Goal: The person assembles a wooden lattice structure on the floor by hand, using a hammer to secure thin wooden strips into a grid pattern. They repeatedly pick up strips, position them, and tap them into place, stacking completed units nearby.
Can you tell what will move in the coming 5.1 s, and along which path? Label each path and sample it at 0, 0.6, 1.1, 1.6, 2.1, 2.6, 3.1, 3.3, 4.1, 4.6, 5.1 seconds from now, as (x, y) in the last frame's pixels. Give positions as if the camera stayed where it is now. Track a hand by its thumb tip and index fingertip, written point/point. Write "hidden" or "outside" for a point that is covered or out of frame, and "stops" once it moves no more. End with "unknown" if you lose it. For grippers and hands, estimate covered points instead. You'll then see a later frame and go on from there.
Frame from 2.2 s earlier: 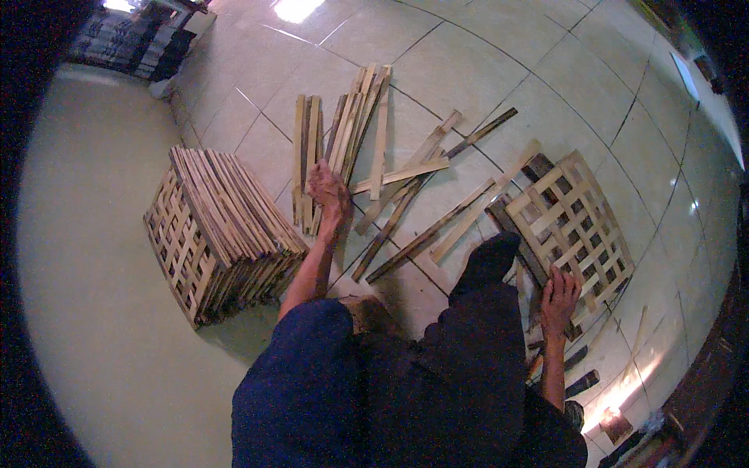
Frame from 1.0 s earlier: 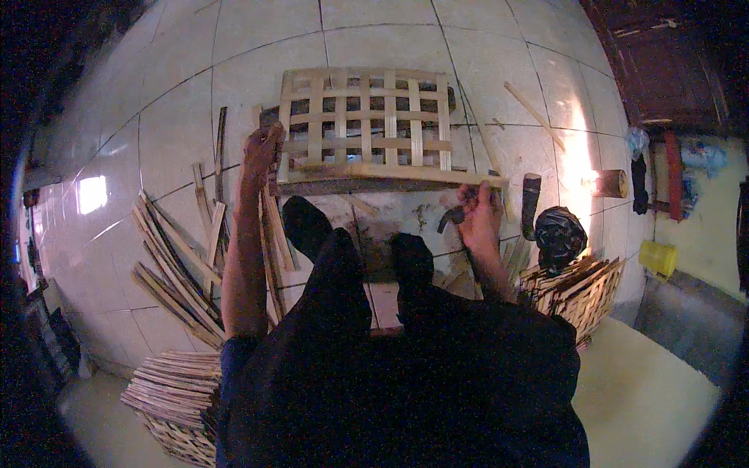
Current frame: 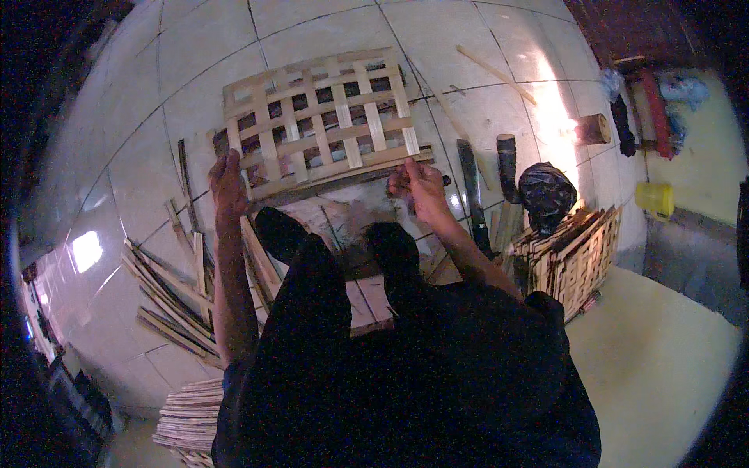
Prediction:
woven bamboo lattice panel: (321, 121) (317, 112) (291, 94) (260, 79) (279, 80) (269, 78) (268, 81) (271, 77) (313, 93) (317, 105) (318, 113)
pale bamboo strip: (345, 175) (331, 177) (325, 176) (378, 134) (377, 146) (356, 145) (333, 186) (341, 173) (328, 164) (337, 161) (335, 167)
left hand: (234, 153)/(242, 154) (233, 138)/(241, 139) (208, 141)/(215, 134) (186, 146)/(194, 139) (194, 140)/(202, 134) (191, 144)/(197, 139) (186, 141)/(198, 133) (191, 140)/(201, 134) (226, 133)/(232, 131) (230, 145)/(236, 142) (232, 149)/(240, 145)
right hand: (409, 161)/(400, 171) (422, 141)/(426, 134) (397, 175)/(394, 160) (419, 191)/(422, 177) (364, 187)/(363, 181) (397, 136)/(386, 123) (358, 186)/(346, 170) (360, 171)/(345, 158) (362, 160)/(358, 143) (424, 123)/(424, 120) (415, 134)/(419, 127)

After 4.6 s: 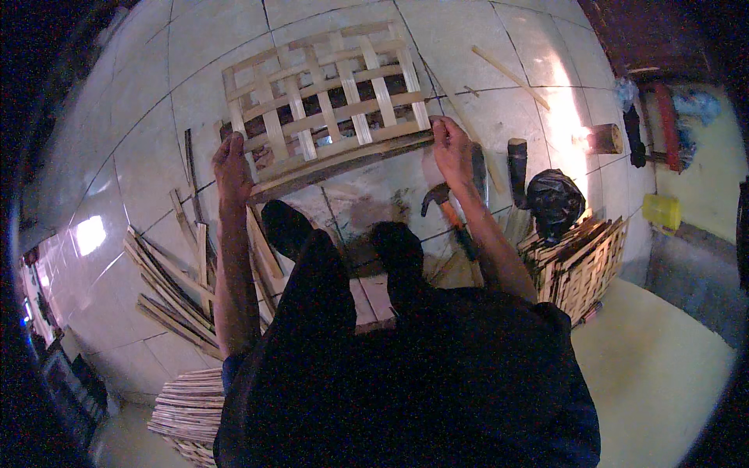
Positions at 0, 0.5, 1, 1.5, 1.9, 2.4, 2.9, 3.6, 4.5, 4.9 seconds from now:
woven bamboo lattice panel: (326, 99) (328, 107) (321, 112) (325, 109) (327, 112) (326, 115) (321, 110) stops
pale bamboo strip: (345, 157) (343, 163) (334, 165) (337, 165) (344, 163) (338, 166) (337, 165) (325, 169) stops
left hand: (237, 137)/(244, 133) (239, 140)/(247, 137) (246, 138)/(249, 149) (251, 143)/(253, 147) (250, 145)/(251, 150) stops
right hand: (435, 123)/(435, 119) (425, 133)/(430, 126) (430, 133)/(433, 124) (433, 131)/(437, 125) (443, 136)/(446, 130) (430, 137)/(436, 128) (435, 135)/(439, 127) (345, 170)/(338, 150) (335, 168)/(331, 151) (336, 168)/(332, 151)

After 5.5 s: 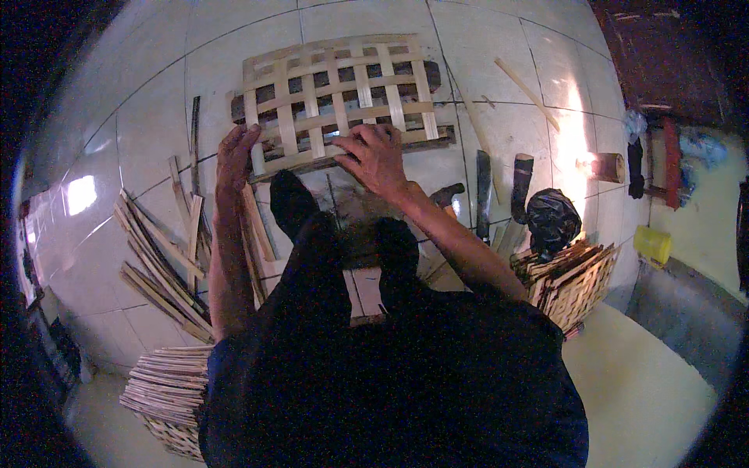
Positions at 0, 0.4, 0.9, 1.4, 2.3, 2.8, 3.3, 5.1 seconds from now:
dark bamboo strip: (193, 146) (193, 146) (193, 146) (193, 146) (193, 146) (193, 146) (193, 146) (166, 162)
left hand: (258, 130)/(259, 130) (257, 128)/(260, 129) (257, 127)/(260, 129) (259, 126)/(263, 126) (260, 128)/(263, 124) (259, 130)/(262, 128) (262, 126)/(264, 127) (173, 169)/(164, 160)

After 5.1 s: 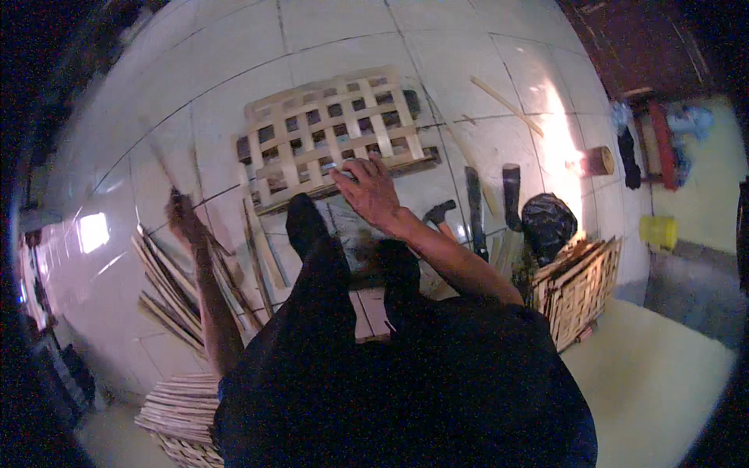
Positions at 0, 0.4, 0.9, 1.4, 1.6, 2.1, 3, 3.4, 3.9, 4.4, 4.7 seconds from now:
dark bamboo strip: (178, 197) (332, 151) (344, 174) (347, 173) (346, 173) (346, 173) (337, 177) stops
left hand: (184, 203)/(176, 195) (287, 177)/(298, 158) (327, 186)/(338, 166) (336, 173)/(334, 167) (337, 174)/(329, 170) (334, 182)/(338, 164) (390, 167)/(399, 150) (397, 162)/(398, 149) (391, 161)/(396, 150) (386, 152)/(386, 144) (390, 157)/(391, 144)
right hand: (343, 190)/(334, 176) (379, 157)/(384, 143) (427, 149)/(425, 146) (429, 145)/(429, 140) (428, 146)/(428, 141) (427, 149)/(428, 144) (428, 148)/(430, 142) (430, 148)/(431, 141) (406, 180)/(405, 160) (467, 176)/(468, 166) (542, 212)/(546, 213)

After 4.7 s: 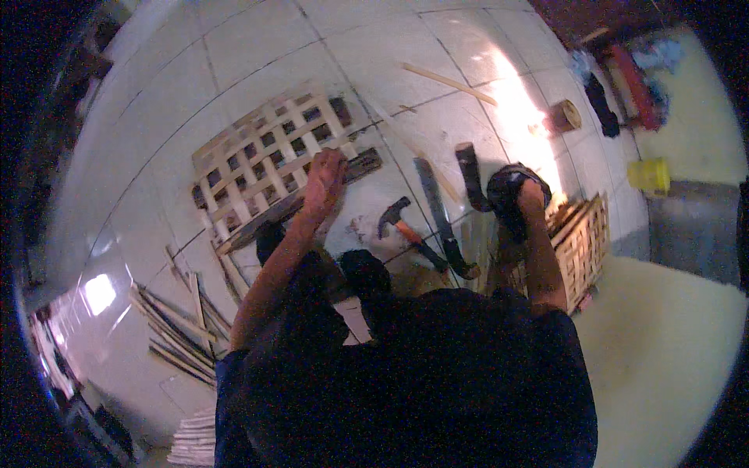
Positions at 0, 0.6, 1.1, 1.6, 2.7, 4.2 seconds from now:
claw hammer with orange and black handle: (408, 232) (408, 232) (408, 232) (407, 230) (409, 230) (384, 186)
left hand: (343, 169)/(340, 156) (355, 162)/(353, 154) (357, 171)/(358, 157) (349, 165)/(347, 158) (355, 163)/(352, 156) (358, 167)/(355, 158)
right hand: (516, 190)/(521, 190) (529, 188)/(536, 190) (360, 164)/(364, 158) (414, 207)/(418, 198) (421, 231)/(408, 234) (384, 194)/(390, 190)

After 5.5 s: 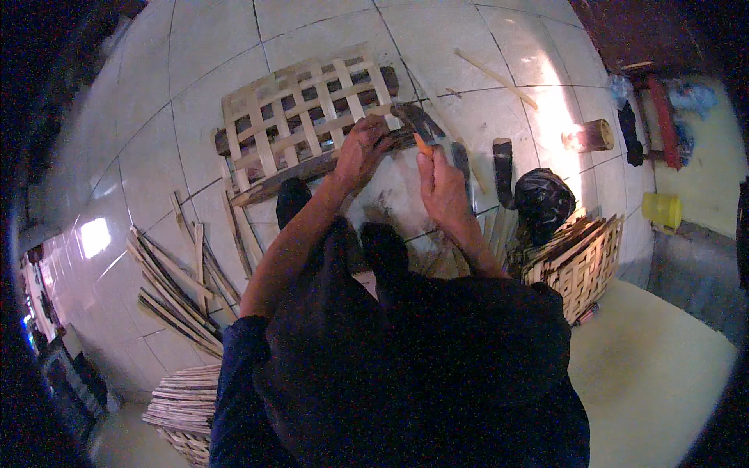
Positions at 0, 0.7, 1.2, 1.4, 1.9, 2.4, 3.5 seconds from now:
claw hammer with orange and black handle: (425, 147) (429, 144) (423, 157) (439, 167) (439, 205) stops
left hand: (390, 144)/(388, 133) (391, 144)/(390, 132) (387, 145)/(387, 134) (389, 145)/(386, 131) (375, 139)/(375, 125) (304, 172)/(295, 158) (251, 205)/(247, 188)
right hand: (423, 157)/(428, 157) (426, 154)/(434, 155) (415, 161)/(423, 157) (431, 175)/(438, 173) (489, 192)/(493, 189) (540, 190)/(543, 192) (312, 160)/(316, 150)

